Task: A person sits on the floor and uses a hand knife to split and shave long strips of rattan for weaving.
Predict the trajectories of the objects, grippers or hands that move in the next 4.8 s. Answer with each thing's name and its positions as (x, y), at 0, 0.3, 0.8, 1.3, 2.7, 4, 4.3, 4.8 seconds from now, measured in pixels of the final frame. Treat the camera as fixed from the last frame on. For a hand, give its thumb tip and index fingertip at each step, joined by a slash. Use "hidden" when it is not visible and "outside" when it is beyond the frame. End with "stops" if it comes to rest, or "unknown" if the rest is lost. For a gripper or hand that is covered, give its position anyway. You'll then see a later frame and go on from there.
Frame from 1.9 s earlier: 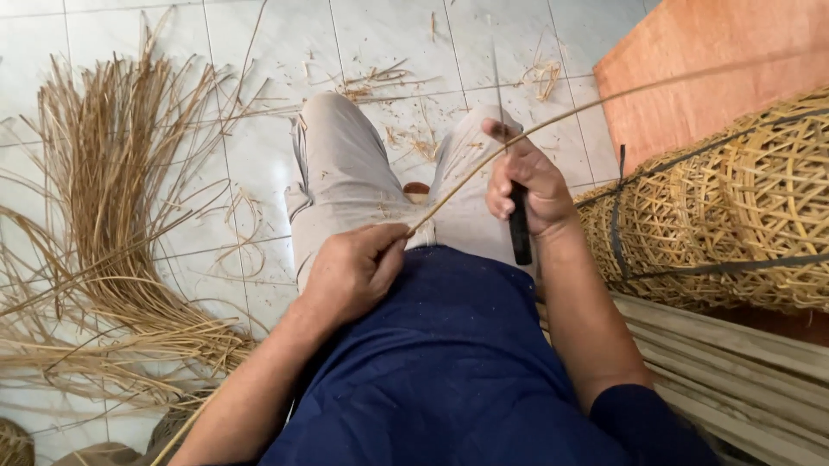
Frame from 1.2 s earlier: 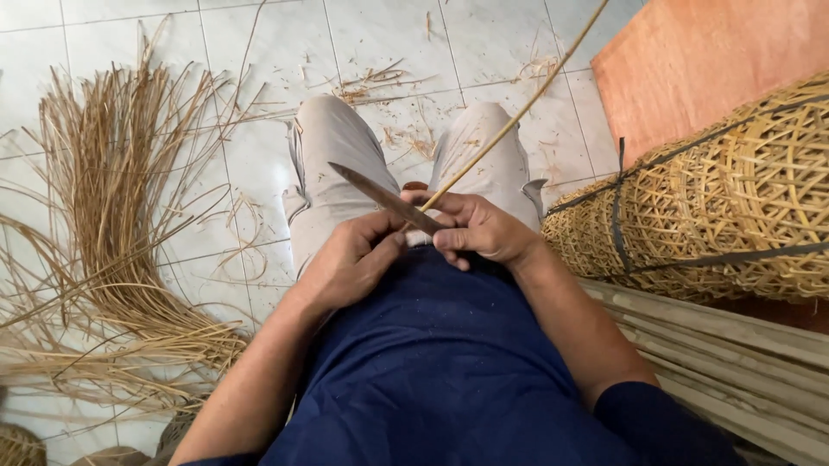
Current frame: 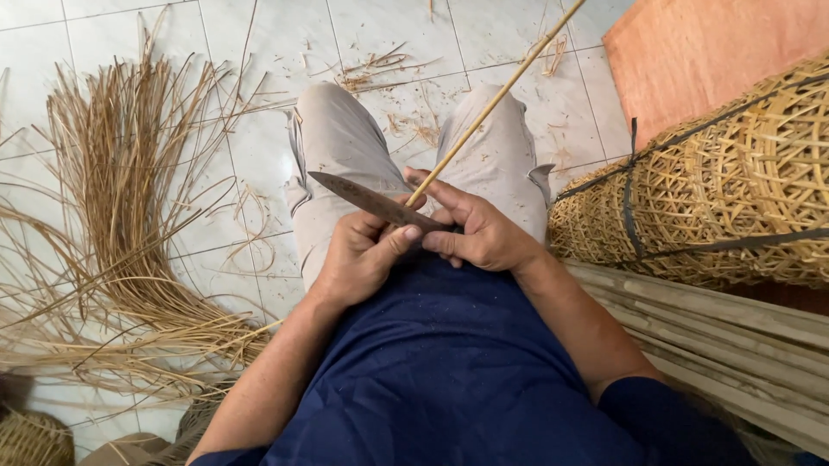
black-handled knife: (402, 215) (400, 209) (393, 222) (414, 181) (392, 218) (463, 148) (412, 196) (447, 198)
left hand: (416, 233)/(423, 224) (411, 223)/(413, 230) (421, 229)/(427, 234) (405, 220)/(405, 214) (417, 229)/(418, 231) (390, 228)/(403, 232) (393, 229)/(404, 232) (390, 232)/(399, 241)
right hand: (426, 245)/(407, 171) (425, 237)/(419, 161) (424, 250)/(403, 175) (435, 211)/(423, 155) (421, 244)/(394, 172) (466, 186)/(447, 142) (436, 217)/(409, 171) (461, 192)/(433, 165)

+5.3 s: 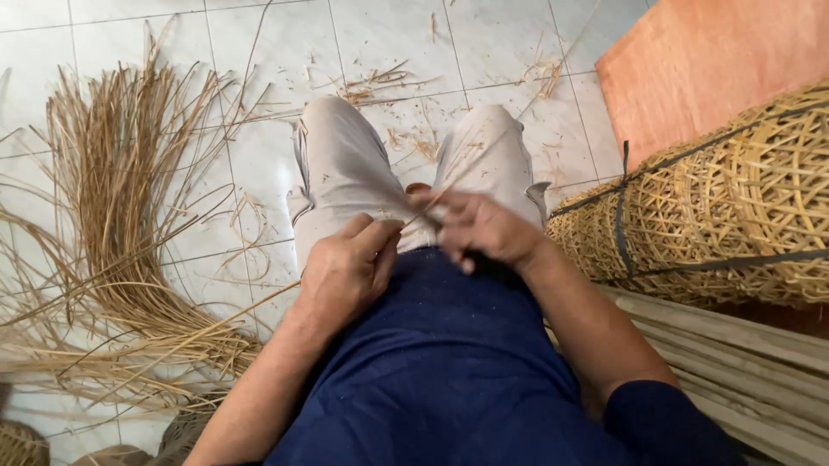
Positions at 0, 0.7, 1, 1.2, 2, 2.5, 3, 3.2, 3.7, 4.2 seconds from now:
black-handled knife: (421, 210) (415, 220) (460, 212) (484, 172) (476, 171) (405, 227) (459, 189) (479, 150) (462, 210) (420, 222)
long thin rattan strip: (466, 166) (486, 129) (491, 129) (491, 135) (474, 151) (501, 145) (476, 135) (484, 136) (496, 137) (500, 140)
right hand: (449, 230)/(425, 190) (436, 242)/(408, 197) (453, 226)/(426, 180) (480, 195)/(457, 158) (475, 192)/(451, 155) (433, 232)/(421, 216) (460, 204)/(436, 168) (484, 180)/(463, 138) (457, 223)/(422, 181) (451, 228)/(425, 187)

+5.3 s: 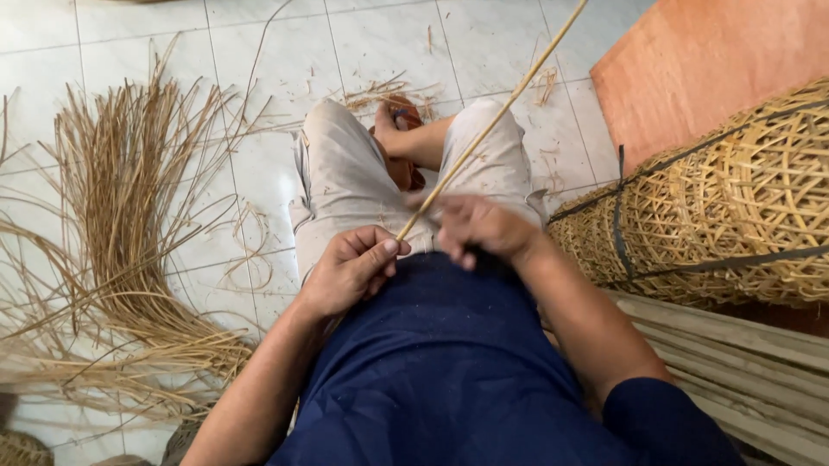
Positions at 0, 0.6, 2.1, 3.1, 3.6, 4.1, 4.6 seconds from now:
black-handled knife: (443, 217) (437, 223) (403, 227) (398, 222) (397, 225) (422, 204) (461, 191)
long thin rattan strip: (484, 132) (482, 133) (490, 145) (475, 138) (468, 142) (479, 132) (479, 133)
left hand: (389, 241)/(394, 254) (396, 236)/(400, 253) (419, 235)/(421, 248) (410, 233)/(411, 239) (415, 235)/(418, 241) (405, 228)/(414, 231) (394, 230)/(406, 237)
right hand: (448, 217)/(424, 189) (438, 224)/(408, 191) (426, 249)/(401, 194) (419, 243)/(404, 182) (420, 248)/(399, 188) (431, 230)/(406, 182) (456, 205)/(433, 160)

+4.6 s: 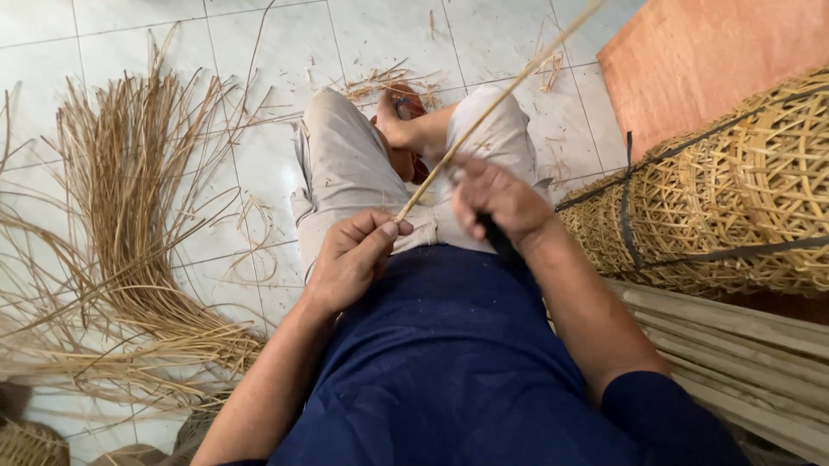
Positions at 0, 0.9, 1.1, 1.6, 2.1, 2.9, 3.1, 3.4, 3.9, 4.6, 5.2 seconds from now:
black-handled knife: (460, 185) (460, 172) (418, 223) (441, 210) (475, 162) (473, 152) (401, 229) (433, 215) (418, 202) (442, 209) (473, 158)
long thin rattan strip: (477, 124) (461, 134) (461, 178) (461, 131) (459, 124) (475, 138) (487, 161) (480, 125) (464, 129) (481, 120) (476, 129)
left hand: (392, 226)/(405, 234) (405, 230)/(409, 226) (401, 229)/(402, 227) (388, 227)/(401, 233) (385, 232)/(398, 235) (398, 239)/(402, 235) (395, 235)/(400, 228) (385, 231)/(385, 248) (388, 225)/(399, 228) (385, 232)/(393, 244) (397, 242)/(401, 240)
right hand: (455, 200)/(430, 154) (456, 198)/(434, 154) (443, 220)/(415, 181) (438, 222)/(413, 180) (467, 176)/(446, 137) (472, 172)/(450, 141) (436, 231)/(417, 220) (436, 219)/(406, 184) (441, 206)/(413, 177) (446, 218)/(408, 182) (470, 179)/(451, 143)

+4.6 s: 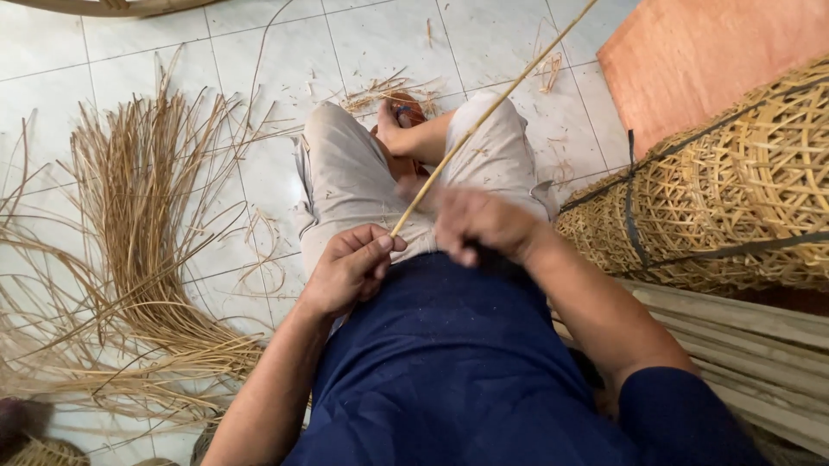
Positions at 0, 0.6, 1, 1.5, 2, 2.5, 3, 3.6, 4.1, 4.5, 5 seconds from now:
black-handled knife: (438, 216) (468, 164) (484, 145) (417, 221) (490, 158) (422, 230) (487, 176) (467, 202) (452, 217) (421, 248) (512, 154)
long thin rattan strip: (474, 127) (469, 136) (480, 132) (475, 141) (491, 149) (513, 170) (492, 155) (501, 170) (483, 167) (467, 192) (483, 150)
left hand: (383, 240)/(391, 252) (395, 250)/(399, 248) (385, 258)/(393, 263) (376, 265)/(387, 273) (360, 276)/(370, 284) (364, 285)/(374, 292) (363, 286)/(375, 295) (409, 278)/(418, 259) (414, 254)/(422, 263) (416, 255)/(424, 253) (381, 270)/(391, 266)
right hand: (442, 225)/(403, 190) (465, 185)/(445, 150) (478, 169)/(455, 135) (454, 239)/(416, 202) (503, 180)/(467, 136) (457, 239)/(422, 202) (479, 202)/(448, 164) (480, 214)/(440, 197) (465, 246)/(433, 199) (453, 255)/(424, 220) (510, 159)/(487, 121)

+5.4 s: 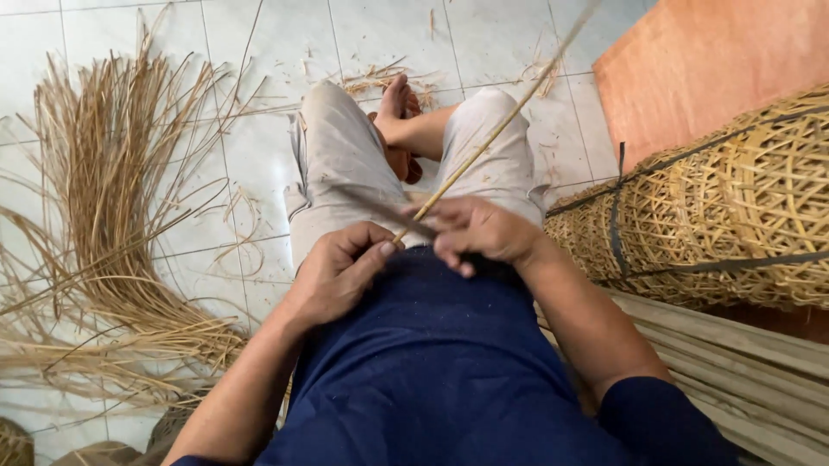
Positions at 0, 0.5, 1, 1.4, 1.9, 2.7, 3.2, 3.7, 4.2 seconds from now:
black-handled knife: (417, 227) (414, 219) (409, 210) (402, 218) (399, 213) (397, 211) (397, 223) (401, 224) (396, 237)
long thin rattan strip: (492, 136) (483, 144) (501, 140) (501, 137) (494, 142) (463, 149) (497, 139) (487, 130) (499, 138)
left hand: (386, 245)/(397, 249) (397, 243)/(406, 237) (419, 229)/(419, 233) (417, 236)/(429, 237) (411, 230)/(404, 239) (410, 227)/(402, 237) (420, 238)/(417, 236) (405, 234)/(418, 244) (403, 243)/(420, 224)
right hand: (443, 227)/(412, 188) (438, 236)/(411, 189) (435, 237)/(410, 181) (429, 243)/(406, 183) (421, 242)/(405, 177) (421, 241)/(408, 174) (424, 248)/(402, 179) (424, 250)/(406, 183) (420, 262)/(401, 194)

